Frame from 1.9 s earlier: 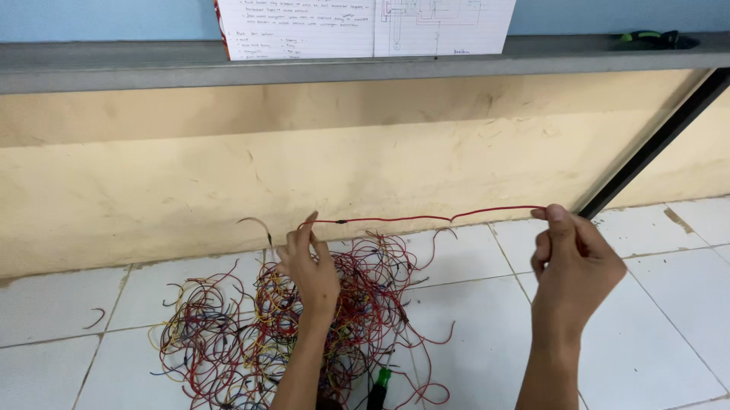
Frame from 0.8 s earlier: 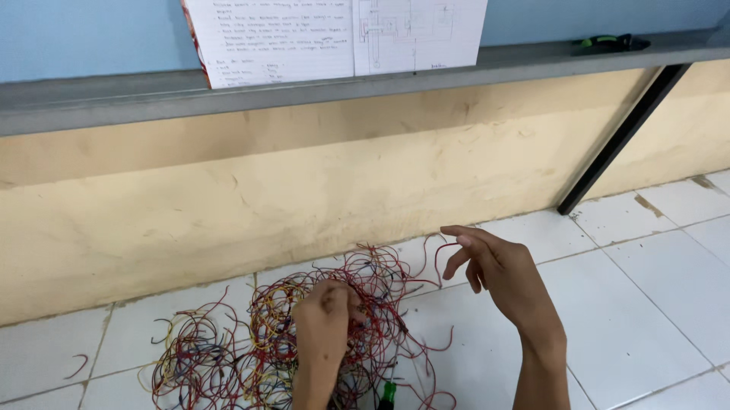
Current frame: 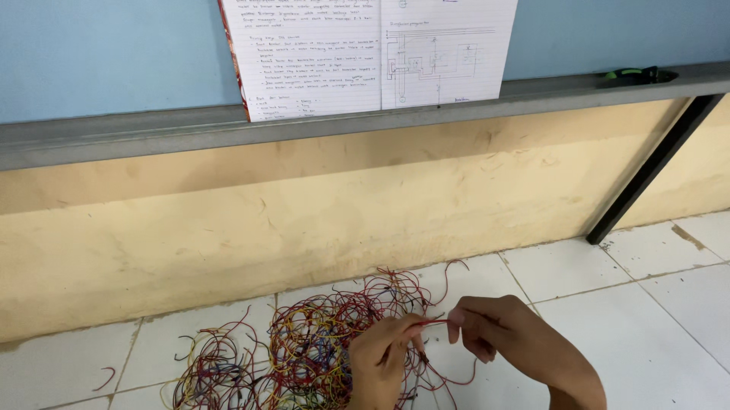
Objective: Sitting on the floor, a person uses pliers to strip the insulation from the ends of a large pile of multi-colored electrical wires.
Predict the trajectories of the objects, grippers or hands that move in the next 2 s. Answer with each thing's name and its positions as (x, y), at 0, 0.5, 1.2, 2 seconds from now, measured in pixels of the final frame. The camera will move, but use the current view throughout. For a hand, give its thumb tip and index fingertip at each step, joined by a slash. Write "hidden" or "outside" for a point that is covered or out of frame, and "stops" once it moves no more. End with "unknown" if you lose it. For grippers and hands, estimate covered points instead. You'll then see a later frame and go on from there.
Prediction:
red wire with taped splice: (431, 323) (421, 303) (408, 293) hidden
left hand: (409, 326)/(425, 322) (401, 319)/(406, 306) (392, 309)/(406, 300) unknown
right hand: (454, 313)/(461, 346) (450, 298)/(438, 315) (424, 285)/(422, 290) (555, 318)/(537, 323)

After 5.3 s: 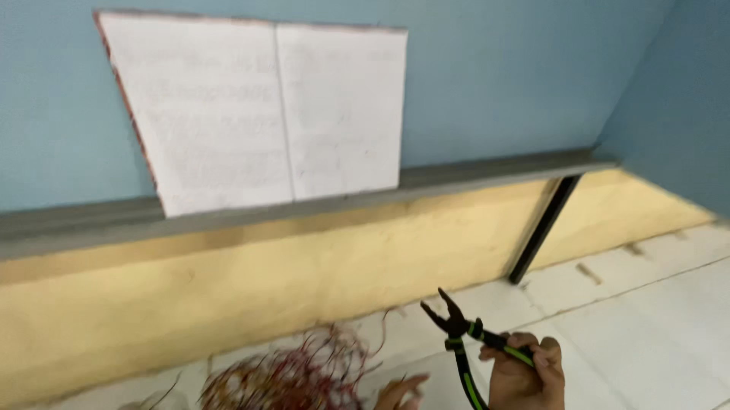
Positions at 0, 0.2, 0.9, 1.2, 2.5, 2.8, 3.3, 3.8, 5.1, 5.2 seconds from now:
black and green pliers: (468, 339) (405, 357) (380, 399) (381, 383) (350, 395) (350, 397) (350, 396) (355, 390) (346, 395) (350, 395)
red wire with taped splice: hidden hidden hidden outside (312, 405) (312, 404) (310, 408) outside stops
left hand: (418, 382)/(433, 367) (400, 386)/(409, 393) (315, 401)/(330, 378) (290, 386)/(293, 352) (315, 387)/(322, 380) (316, 387)/(322, 383) (316, 390)/(320, 387) (314, 390)/(320, 398) (310, 393)/(317, 391) (312, 393)/(320, 389)
right hand: (543, 352)/(536, 350) (452, 377)/(455, 378) (333, 408)/outside (329, 397)/outside outside outside outside outside outside outside

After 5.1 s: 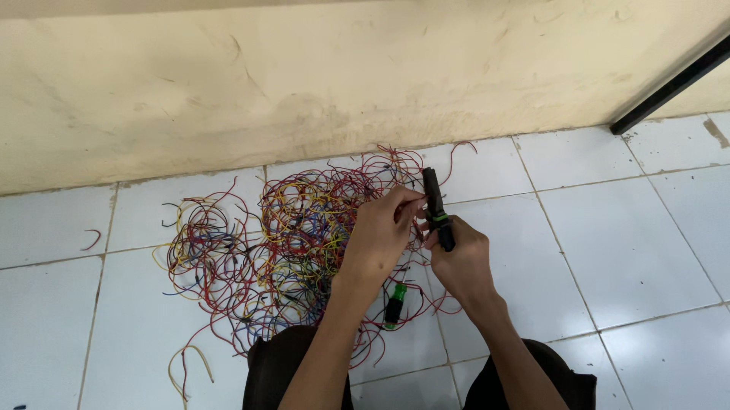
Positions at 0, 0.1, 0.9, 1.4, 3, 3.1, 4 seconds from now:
black and green pliers: (437, 214) (441, 215) (458, 218) (469, 221) (506, 227) (508, 219) (493, 222)
red wire with taped splice: (417, 222) (417, 225) (433, 253) (437, 257) (437, 324) (445, 353) (360, 178)
left hand: (415, 200)/(423, 201) (419, 201)/(427, 199) (434, 205)/(444, 206) (445, 212)/(455, 216) (483, 240)/(470, 231) (506, 270)/(513, 276) (354, 167)/(381, 155)
right hand: (440, 239)/(432, 248) (443, 236)/(438, 243) (464, 227)/(455, 204) (478, 224)/(469, 201) (476, 251)/(493, 225) (492, 246)/(510, 217) (468, 225)/(459, 220)

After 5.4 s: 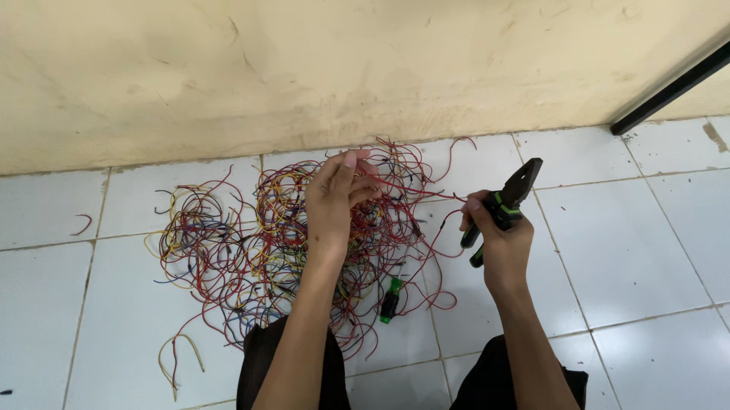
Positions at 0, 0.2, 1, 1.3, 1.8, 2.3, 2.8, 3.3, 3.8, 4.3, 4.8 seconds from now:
black and green pliers: (502, 210) (505, 206) (504, 228) (507, 218) (519, 207) (538, 214) (533, 209) (484, 193) (436, 208) (446, 205) (484, 195)
red wire with taped splice: (411, 191) (385, 183) hidden hidden hidden hidden hidden hidden hidden hidden hidden
thin red wire: hidden hidden hidden hidden hidden (435, 261) (436, 268) (440, 213) (417, 203) (415, 207) (417, 211)
left hand: (348, 156)/(367, 154) (334, 151)/(349, 142) (385, 211)/(378, 209) (406, 241)/(402, 248) (417, 274)/(418, 280) (427, 264)/(422, 258) (443, 260)/(443, 249) (418, 163)/(424, 161) (422, 172)/(427, 178) (419, 176)/(420, 182) (363, 152)/(372, 161)
right hand: (472, 203)/(469, 200) (480, 199)/(474, 193) (494, 234)/(513, 228) (493, 218)/(494, 236) (504, 208)/(506, 221) (521, 213)/(524, 226) (517, 211)/(518, 224) (468, 195)/(471, 210) (418, 209)/(416, 212) (427, 203)/(426, 209) (470, 189)/(462, 205)

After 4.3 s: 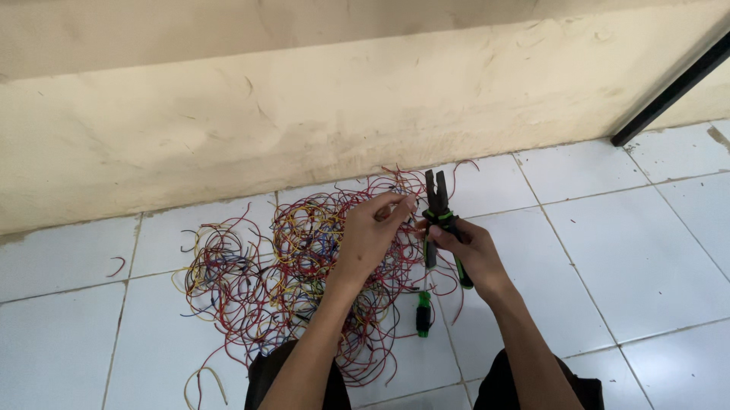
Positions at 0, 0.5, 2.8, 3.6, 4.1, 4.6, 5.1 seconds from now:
black and green pliers: (440, 224) (476, 213) hidden hidden (482, 232) (439, 225) (447, 221)
red wire: hidden hidden hidden (248, 249) (247, 261) (252, 230) (403, 205)
left hand: (411, 199)/(414, 205) (359, 182)/(369, 189) (393, 254)/(402, 247) (250, 265)/(250, 264) (251, 287)/(242, 278) (251, 240)/(257, 233) (391, 201)/(401, 185)
right hand: (421, 224)/(423, 230) (461, 208)/(457, 224) unknown

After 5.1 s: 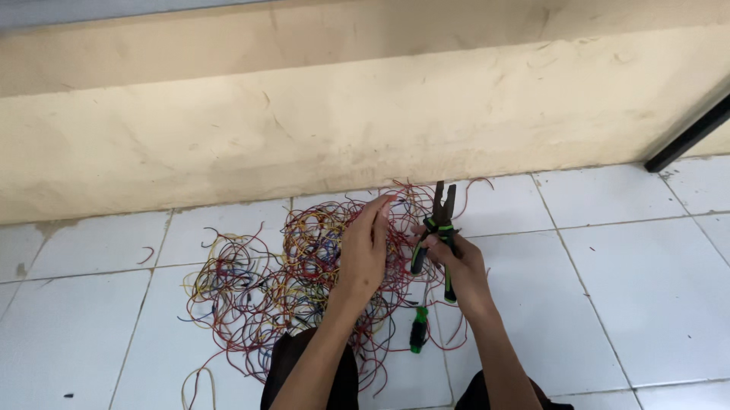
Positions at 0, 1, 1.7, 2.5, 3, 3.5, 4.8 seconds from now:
black and green pliers: (439, 236) (455, 244) (458, 250) (481, 242) (611, 235) (521, 248) (438, 251)
red wire: (394, 216) (421, 249) (429, 266) (445, 319) (448, 343) (422, 319) (383, 264)
left hand: (381, 212)/(394, 197) (436, 238)/(440, 227) (437, 247)/(445, 239) (468, 234)/(477, 253) (450, 275)/(456, 291) (368, 228)/(390, 235) (340, 239)/(348, 234)
right hand: (418, 231)/(415, 240) (443, 251)/(453, 264) (451, 251)/(462, 254) (470, 250)/(481, 276) (607, 223)/(590, 224) (507, 232)/(500, 257) (419, 253)/(427, 258)

